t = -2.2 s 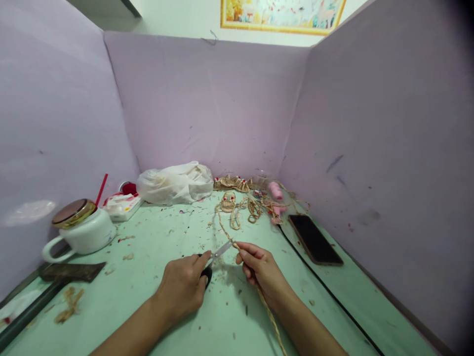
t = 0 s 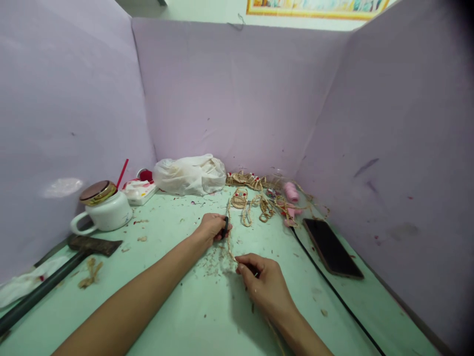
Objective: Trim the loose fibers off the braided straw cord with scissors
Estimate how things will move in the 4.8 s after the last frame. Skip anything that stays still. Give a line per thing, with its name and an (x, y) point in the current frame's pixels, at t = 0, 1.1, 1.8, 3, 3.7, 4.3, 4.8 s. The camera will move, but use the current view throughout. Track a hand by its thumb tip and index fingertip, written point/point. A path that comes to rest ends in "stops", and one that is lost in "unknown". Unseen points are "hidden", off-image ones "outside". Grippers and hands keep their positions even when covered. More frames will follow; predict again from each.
black-handled scissors: hidden (219, 215) (222, 250) (221, 244) (217, 236) (227, 249) (228, 251)
braided straw cord: (234, 259) (238, 251) (244, 255) (241, 259) (243, 254) (240, 253) (240, 255)
right hand: (240, 265)/(232, 262) (236, 254)/(231, 256) (241, 258)/(239, 249) (241, 260)/(237, 257) (246, 265)/(238, 247) (242, 258)/(236, 251) (241, 259)/(236, 255)

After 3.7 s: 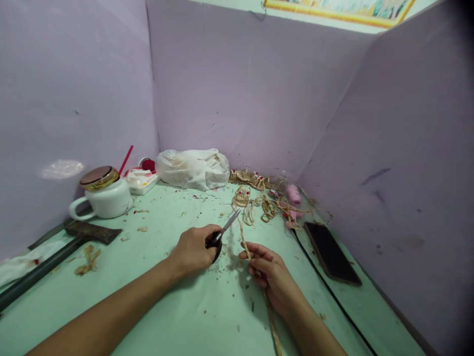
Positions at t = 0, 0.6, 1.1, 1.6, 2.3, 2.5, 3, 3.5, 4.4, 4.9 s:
black-handled scissors: (221, 232) (230, 246) (230, 248) (230, 248) (221, 231) (225, 237) (220, 228) (223, 233) (231, 247) (231, 247)
left hand: (214, 247)/(224, 236) (216, 262)/(234, 240) (214, 260)/(235, 242) (211, 260)/(233, 245) (213, 245)/(223, 233) (216, 251)/(229, 238) (216, 244)/(222, 233) (220, 246)/(225, 236) (217, 261)/(233, 241) (213, 255)/(232, 244)
right hand: (250, 263)/(242, 246) (246, 257)/(240, 249) (245, 258)/(240, 253) (244, 259)/(240, 255) (245, 259)/(242, 253) (252, 264)/(244, 251) (252, 265)/(245, 248) (249, 247)/(245, 245) (248, 256)/(240, 248) (248, 258)/(240, 250)

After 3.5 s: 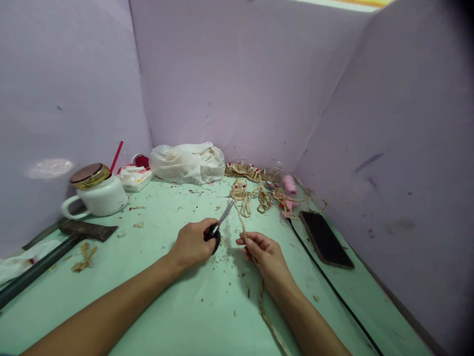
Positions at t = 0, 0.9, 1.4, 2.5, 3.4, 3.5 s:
black-handled scissors: (218, 224) (227, 238) (226, 238) (225, 239) (226, 234) (225, 235)
left hand: (215, 238)/(220, 228) (212, 252)/(228, 232) (209, 246)/(228, 235) (207, 248)/(226, 236) (211, 247)/(228, 230) (212, 248)/(229, 230)
right hand: (243, 237)/(240, 235) (243, 246)/(234, 238) (243, 248)/(235, 241) (243, 248)/(235, 247) (241, 242)/(237, 238) (241, 243)/(236, 238)

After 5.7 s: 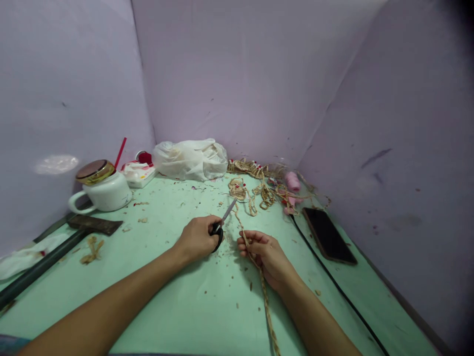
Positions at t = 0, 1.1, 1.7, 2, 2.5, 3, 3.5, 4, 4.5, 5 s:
black-handled scissors: hidden (230, 231) (229, 233) (226, 225) (229, 232) (225, 229) (225, 229) (223, 222) (225, 227) (229, 229)
braided straw cord: (247, 246) (243, 237) (243, 238) (247, 237) (248, 234) (250, 233) (251, 231) (251, 229) (248, 229) (247, 233)
right hand: (244, 247)/(241, 235) (244, 241)/(240, 233) (244, 244)/(240, 237) (246, 239)/(244, 233) (248, 238)/(246, 231) (250, 235)/(248, 229) (250, 234)/(249, 229) (252, 230)/(244, 228) (248, 239)/(244, 227) (249, 241)/(249, 234)

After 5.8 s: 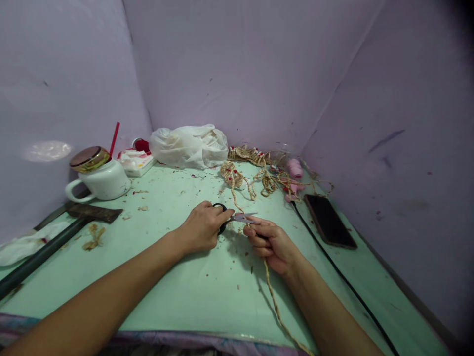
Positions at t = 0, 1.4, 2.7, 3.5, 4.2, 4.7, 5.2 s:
black-handled scissors: (232, 218) (223, 209) (223, 214) (230, 222) (227, 215) (229, 217) (227, 219)
braided straw cord: (247, 222) (250, 215) (254, 212) stops
left hand: (218, 227)/(235, 216) (216, 223)/(224, 212) (214, 227)/(222, 220) (216, 235)/(227, 224) (214, 227)/(226, 218) stops
right hand: (249, 228)/(243, 219) (249, 217)/(246, 218) (256, 215)/(252, 213) (259, 214)/(255, 213) (260, 219)/(259, 218) (257, 213)/(252, 213) (256, 216)/(254, 213)

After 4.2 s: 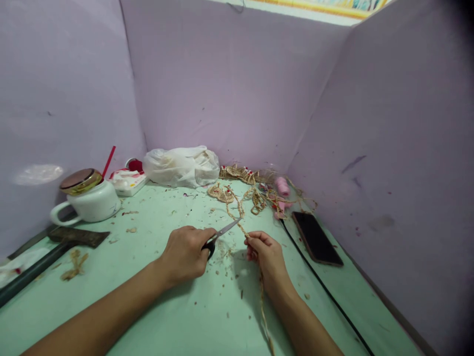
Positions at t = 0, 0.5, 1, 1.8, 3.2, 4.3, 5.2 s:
black-handled scissors: (217, 235) (219, 238) (218, 239) (218, 240) (204, 213) (220, 241) (217, 250)
braided straw cord: (247, 236) (242, 234) (245, 234) (245, 232) (225, 254) (237, 244) (232, 252)
left hand: (204, 249)/(216, 239) (207, 252)/(217, 237) (205, 253)/(216, 236) (203, 253)/(218, 234) (220, 223)/(211, 210) (207, 258)/(225, 234) (201, 262)/(222, 246)
right hand: (249, 240)/(248, 238) (245, 233)/(241, 234) (245, 236)/(243, 233) (245, 236)/(245, 232) (225, 254)/(216, 259) (236, 247)/(230, 240) (231, 254)/(223, 251)

